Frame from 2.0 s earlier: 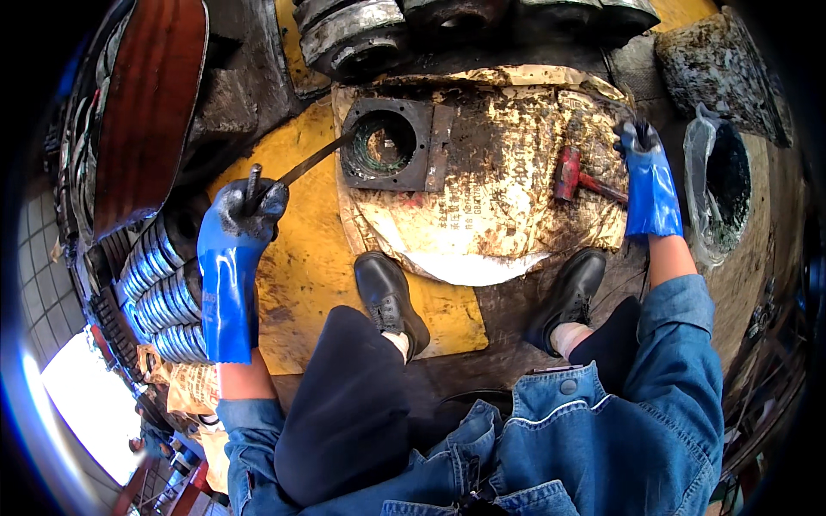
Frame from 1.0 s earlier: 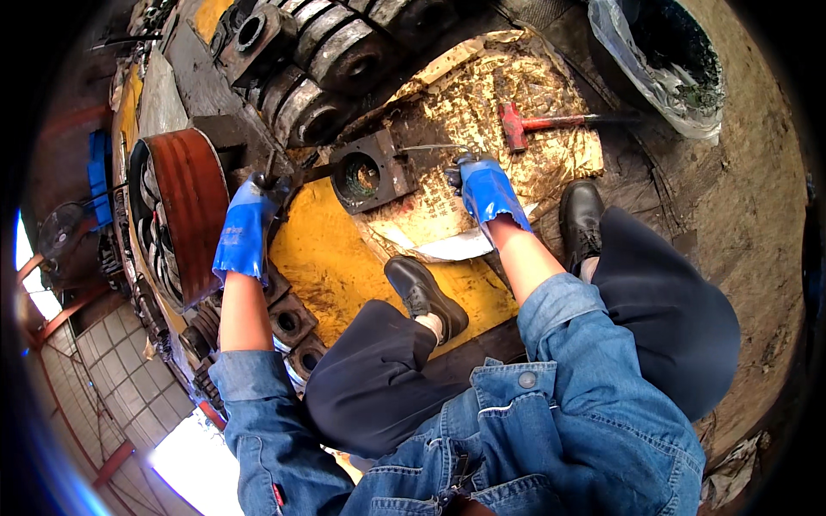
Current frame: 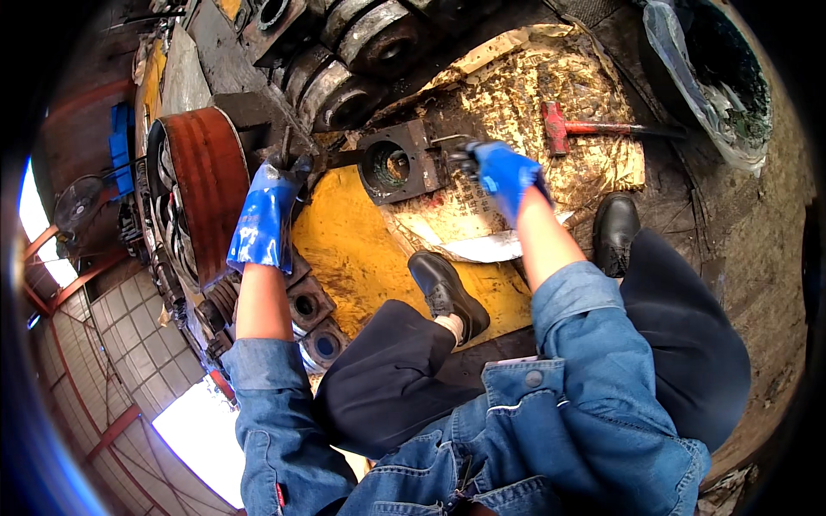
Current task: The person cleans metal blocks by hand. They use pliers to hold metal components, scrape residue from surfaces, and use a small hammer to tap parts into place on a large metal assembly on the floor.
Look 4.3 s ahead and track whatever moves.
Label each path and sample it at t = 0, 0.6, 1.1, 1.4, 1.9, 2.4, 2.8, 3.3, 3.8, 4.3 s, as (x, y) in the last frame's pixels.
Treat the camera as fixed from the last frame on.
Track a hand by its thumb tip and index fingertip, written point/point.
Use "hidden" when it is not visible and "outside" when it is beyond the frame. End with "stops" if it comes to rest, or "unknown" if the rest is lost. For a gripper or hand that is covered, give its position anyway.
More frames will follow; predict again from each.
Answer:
flat metal scraper with T-handle: (323, 161) (326, 157) (338, 154) (336, 154) (340, 154) (337, 152) (334, 160) (337, 157) (331, 168) (415, 184)
thin hooked metal rod with loop handle: (454, 137) (478, 134) (505, 152) (491, 153) (457, 165) (471, 158) (455, 163) (470, 156) (559, 112) (581, 68)
left hand: (309, 160)/(300, 161) (311, 155)/(304, 155) (316, 149)/(309, 149) (313, 150)/(304, 153) (319, 149)/(310, 149) (323, 152)/(315, 151) (309, 155)/(306, 160) (309, 156)/(301, 156) (317, 167)/(317, 168) (422, 197)/(427, 175)
right hand: (471, 153)/(468, 162) (499, 142)/(497, 148) (531, 157)/(526, 163) (513, 165)/(510, 169) (467, 186)/(463, 190) (489, 175)/(483, 185) (467, 186)/(470, 195) (481, 175)/(482, 179) (579, 100)/(566, 98) (408, 149)/(406, 132)

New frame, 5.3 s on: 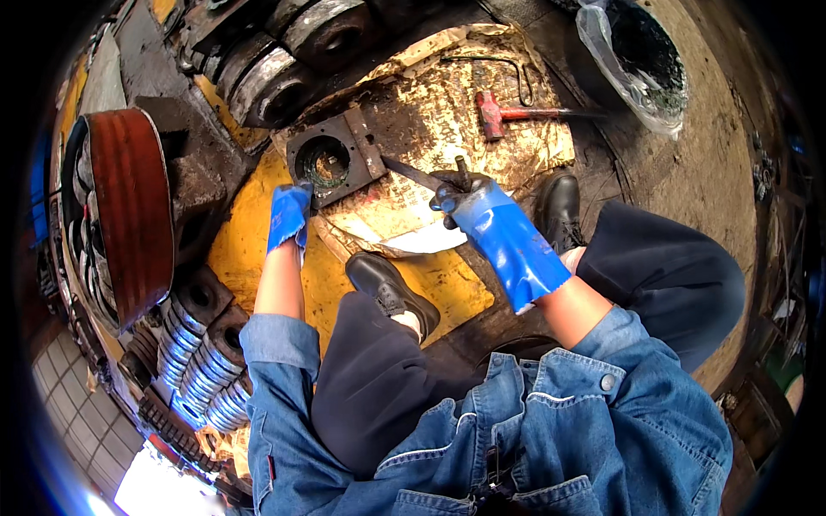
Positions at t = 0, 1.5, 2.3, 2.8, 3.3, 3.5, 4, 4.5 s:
flat metal scraper with T-handle: (423, 178) (415, 131) (392, 127) (407, 103) (394, 117) (399, 101) (394, 113) (396, 127)
left hand: (310, 181)/(313, 191) (302, 189)/(304, 198) (303, 189)/(303, 203) stops
right hand: (442, 198)/(434, 188) (442, 142)/(445, 144) (407, 129)/(414, 125) (431, 81)/(440, 81) (415, 107)/(411, 99) (425, 85)/(419, 81) (418, 98)/(422, 95) (415, 125)/(418, 122)

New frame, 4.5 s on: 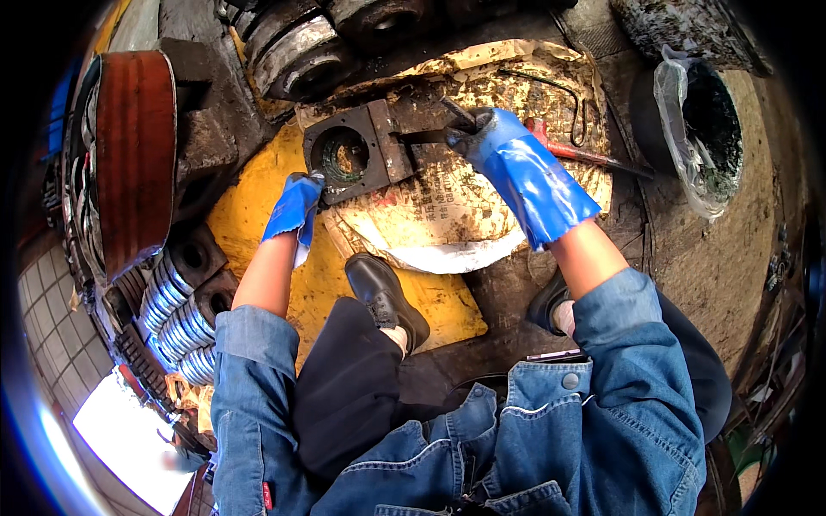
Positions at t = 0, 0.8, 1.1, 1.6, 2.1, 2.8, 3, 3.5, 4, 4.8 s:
flat metal scraper with T-handle: (434, 135) (450, 137) (447, 136) (447, 104) (412, 225) (409, 189) (381, 142) (454, 200) (426, 150) (401, 127)
left hand: (320, 172)/(316, 186) (325, 171)/(322, 183) (319, 172)/(316, 183) (320, 173)/(316, 181) (335, 183)/(336, 174) (348, 180)/(349, 172) (344, 187)/(343, 179) (342, 172)/(342, 168) (346, 173)/(347, 170) (339, 184)/(334, 182)
right hand: (454, 139)/(458, 135) (463, 138)/(467, 138) (460, 136)/(470, 145) (477, 108)/(489, 111) (441, 254)/(426, 232) (424, 221)/(433, 215) (389, 153)/(401, 143) (491, 257)/(492, 230) (455, 194)/(460, 178) (441, 178)/(443, 146)

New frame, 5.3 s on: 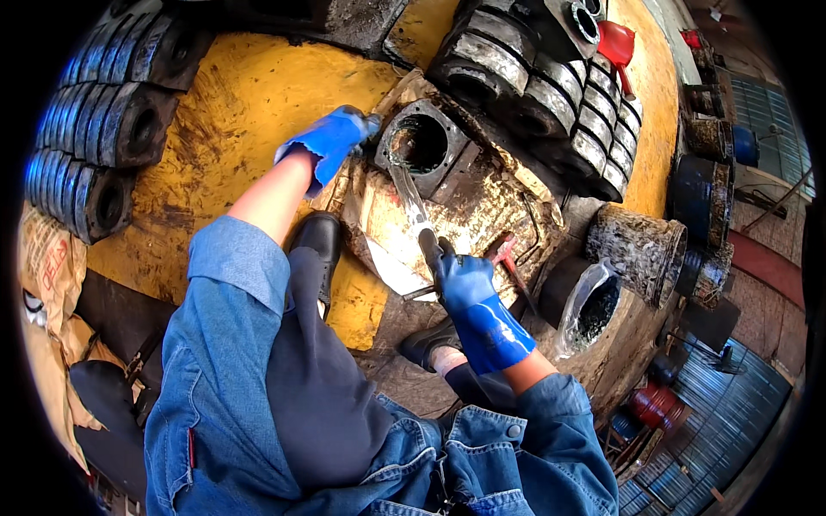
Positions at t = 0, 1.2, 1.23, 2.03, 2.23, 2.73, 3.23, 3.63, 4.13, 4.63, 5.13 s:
flat metal scraper with T-handle: (418, 219) (552, 197) (563, 207) (537, 291) (514, 217) (461, 135) (462, 154) (458, 163) (458, 175) (594, 264) (591, 302)
left hand: (381, 120)/(364, 125) (392, 132)/(377, 141) (389, 133)/(373, 140) (378, 134)/(364, 135) (371, 137)/(353, 133) (385, 141)/(365, 137) (384, 141)/(366, 138) (390, 142)/(370, 137) (384, 138)/(365, 138) stops
right hand: (448, 274)/(434, 237) (545, 229)/(547, 214) (561, 238)/(561, 224) (546, 313)/(541, 307) (532, 249)/(519, 238) (478, 141)/(484, 137) (488, 158)/(492, 156) (489, 166)/(491, 169) (495, 170)/(490, 174) (613, 297)/(594, 298) (577, 300)/(571, 304)

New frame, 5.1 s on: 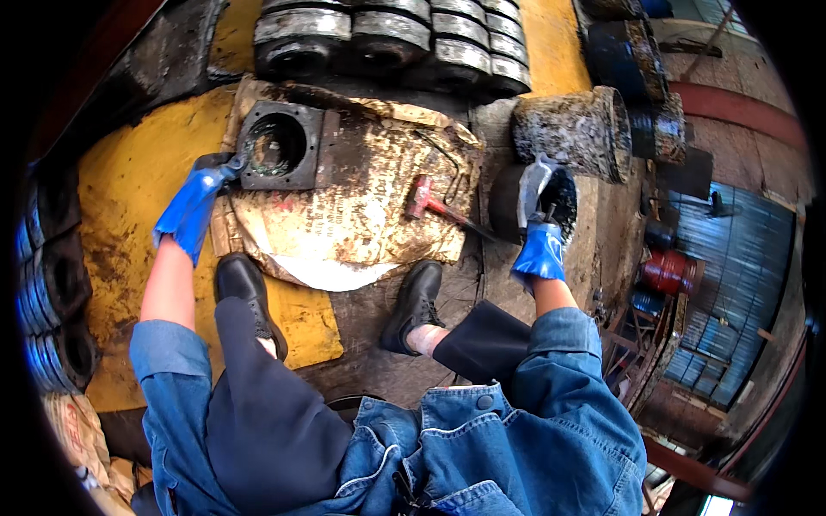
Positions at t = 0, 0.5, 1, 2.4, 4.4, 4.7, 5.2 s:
flat metal scraper with T-handle: (543, 210) (434, 169) (301, 128) (264, 156) (289, 161) (272, 155) (279, 171)
left hand: (240, 159)/(235, 161) (249, 156)/(242, 156) (250, 157)/(240, 156) (247, 168)/(234, 179) stops
right hand: (527, 214)/(523, 221) (469, 183)/(462, 173) (321, 132)/(318, 123) (293, 162)/(279, 161) (328, 191)/(324, 168) (295, 179)/(291, 163) (315, 165)/(307, 161)

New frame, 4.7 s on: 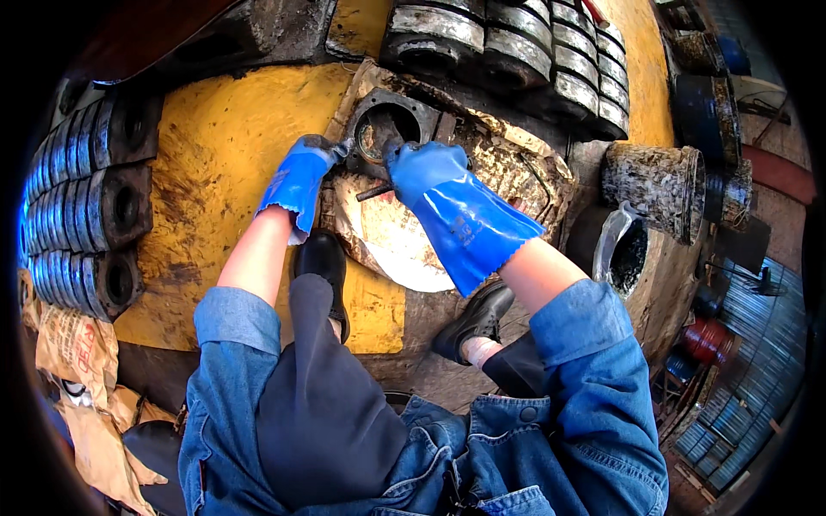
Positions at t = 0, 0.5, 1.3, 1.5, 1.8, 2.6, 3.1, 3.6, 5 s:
flat metal scraper with T-handle: (391, 144) (395, 162) (417, 156) (402, 146) (431, 143) (414, 122) (400, 132) (412, 122) (426, 174)
right hand: (411, 175)/(407, 157) (434, 166)/(424, 160) (431, 161)/(428, 158) (445, 157)/(442, 155) (453, 149)/(452, 149) (425, 126)/(430, 131) (414, 152)/(405, 140) (435, 125)/(427, 117) (462, 195)/(446, 195)

